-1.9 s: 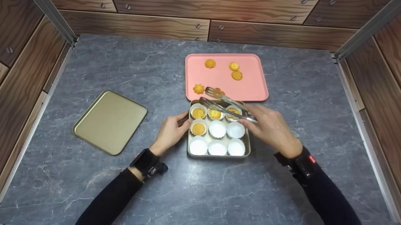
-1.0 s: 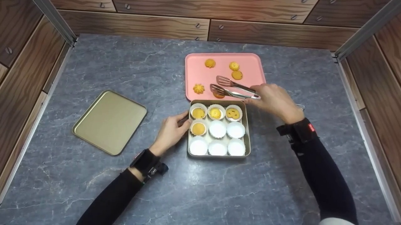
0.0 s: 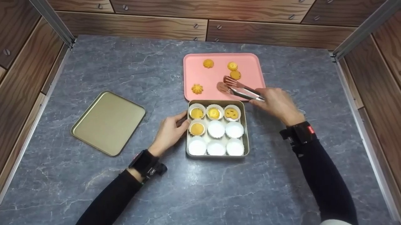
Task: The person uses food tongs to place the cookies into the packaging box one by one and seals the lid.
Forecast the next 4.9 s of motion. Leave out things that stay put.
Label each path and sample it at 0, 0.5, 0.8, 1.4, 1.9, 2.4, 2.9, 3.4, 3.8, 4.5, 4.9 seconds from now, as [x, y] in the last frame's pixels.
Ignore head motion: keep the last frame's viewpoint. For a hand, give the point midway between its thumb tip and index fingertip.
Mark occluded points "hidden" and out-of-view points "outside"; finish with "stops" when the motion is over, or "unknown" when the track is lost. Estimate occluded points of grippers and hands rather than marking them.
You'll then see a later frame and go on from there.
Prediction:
metal food tongs: [246, 92] [246, 93] [247, 93] [249, 93] [252, 94] [253, 98] [254, 105] [250, 116] [250, 123] [248, 129] [246, 131]
brown pretzel-shaped cookie: [224, 88] [224, 87] [226, 85] [228, 85] [229, 84] [229, 87] [228, 94] [221, 107] [221, 117] [217, 126] [216, 128]
right hand: [257, 103] [255, 103] [257, 104] [260, 102] [263, 104] [266, 108] [266, 115] [263, 124] [263, 131] [258, 136] [256, 137]

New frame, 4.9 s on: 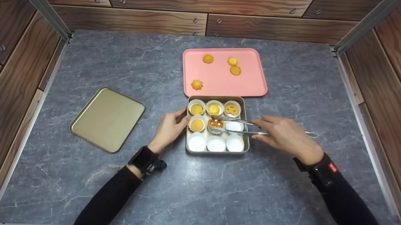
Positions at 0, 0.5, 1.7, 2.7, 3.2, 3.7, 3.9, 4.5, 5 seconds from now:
metal food tongs: [246, 127] [247, 125] [261, 75] [253, 69] stops
right hand: [256, 133] [257, 131] [275, 89] [264, 82] stops

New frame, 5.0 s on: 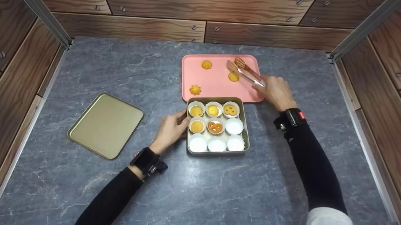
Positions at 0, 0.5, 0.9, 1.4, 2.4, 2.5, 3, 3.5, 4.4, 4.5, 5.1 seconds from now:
metal food tongs: [249, 74] [249, 73] [252, 75] [255, 84] [269, 102] [270, 104] [275, 113] [272, 124] [267, 127] [267, 128] [265, 124]
yellow swirl cookie: [234, 66] [234, 65] [236, 63] [236, 71] [242, 86] [243, 87] [243, 102] [238, 116] [235, 125] [235, 125] [232, 129]
right hand: [260, 86] [259, 85] [263, 88] [267, 96] [283, 114] [285, 116] [289, 125] [287, 132] [279, 133] stops

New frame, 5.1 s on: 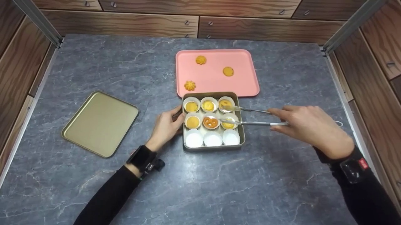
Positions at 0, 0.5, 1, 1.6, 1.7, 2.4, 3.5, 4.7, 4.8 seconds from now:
metal food tongs: [259, 117] [261, 88] [258, 78] [251, 80] [251, 80] [248, 80] [254, 81] [241, 101] [239, 103]
flat round golden cookie: [228, 71] [228, 71] [228, 71] [228, 71] [228, 71] [229, 71] [233, 69] [212, 89] [210, 92]
right hand: [273, 123] [276, 101] [271, 93] [264, 94] [263, 94] [260, 93] [266, 94] [255, 110] [254, 112]

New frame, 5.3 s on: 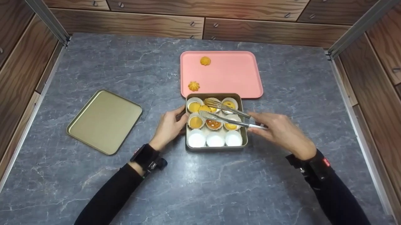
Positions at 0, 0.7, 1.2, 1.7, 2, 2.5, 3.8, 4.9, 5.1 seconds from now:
metal food tongs: [236, 117] [231, 131] [230, 135] [230, 136] [231, 135] [236, 100] [213, 85] [230, 83] [233, 83]
flat round golden cookie: [204, 111] [196, 131] [196, 136] [195, 137] stops
flower-shaped golden cookie: [194, 86] [194, 86] [194, 86] [194, 86] [194, 86] [194, 86] [195, 85] [212, 81] [214, 81]
right hand: [252, 125] [246, 136] [243, 139] [242, 139] [243, 139] [250, 109] [228, 96] [245, 96] [248, 96]

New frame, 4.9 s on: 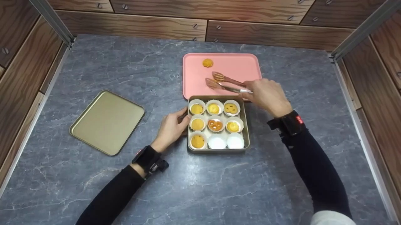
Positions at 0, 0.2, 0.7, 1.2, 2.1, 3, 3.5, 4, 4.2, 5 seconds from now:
metal food tongs: [232, 85] [235, 85] [243, 86] [247, 91] [248, 93] [254, 92] [256, 99] [255, 108] [255, 111] [255, 128]
flower-shaped golden cookie: [214, 83] [216, 83] [224, 83] [227, 85] [228, 86] [230, 82] [229, 87] [225, 97] [224, 99] [220, 121]
right hand: [247, 98] [250, 99] [258, 99] [262, 103] [262, 104] [268, 104] [272, 110] [270, 118] [270, 121] [272, 135]

